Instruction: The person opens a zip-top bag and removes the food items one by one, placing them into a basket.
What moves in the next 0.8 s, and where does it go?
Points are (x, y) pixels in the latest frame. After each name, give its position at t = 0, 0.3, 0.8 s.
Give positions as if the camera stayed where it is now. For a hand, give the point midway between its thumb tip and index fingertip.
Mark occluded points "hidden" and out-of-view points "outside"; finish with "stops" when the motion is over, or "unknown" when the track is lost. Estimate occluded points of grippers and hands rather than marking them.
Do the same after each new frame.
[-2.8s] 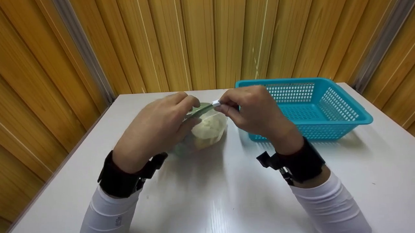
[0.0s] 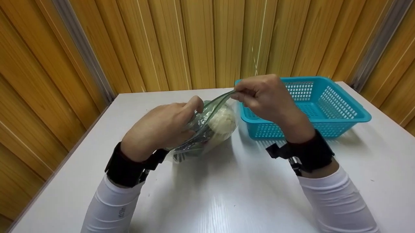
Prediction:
round cream-white vegetable: (222, 121) (222, 121) (227, 130)
right hand: (238, 98) (238, 99) (244, 110)

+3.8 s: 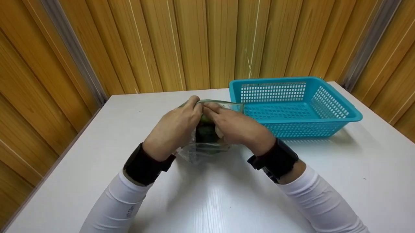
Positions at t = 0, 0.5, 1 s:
left hand: (197, 117) (192, 118) (195, 125)

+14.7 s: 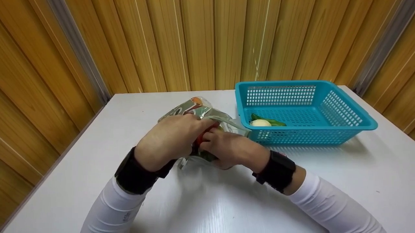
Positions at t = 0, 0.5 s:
dark green avocado: (209, 153) (220, 144)
right hand: (212, 160) (217, 151)

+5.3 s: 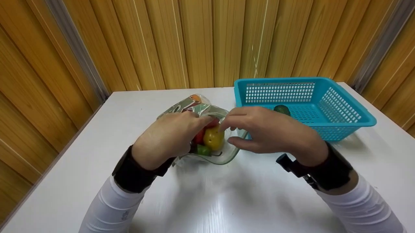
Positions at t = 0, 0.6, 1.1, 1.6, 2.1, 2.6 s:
clear printed zip-top bag: (206, 129) (202, 120) (199, 124) stops
left hand: (203, 135) (213, 142) (222, 154) (221, 161) (221, 159) (220, 156)
right hand: (229, 141) (222, 156) (213, 157) (209, 162) (205, 160) (216, 157)

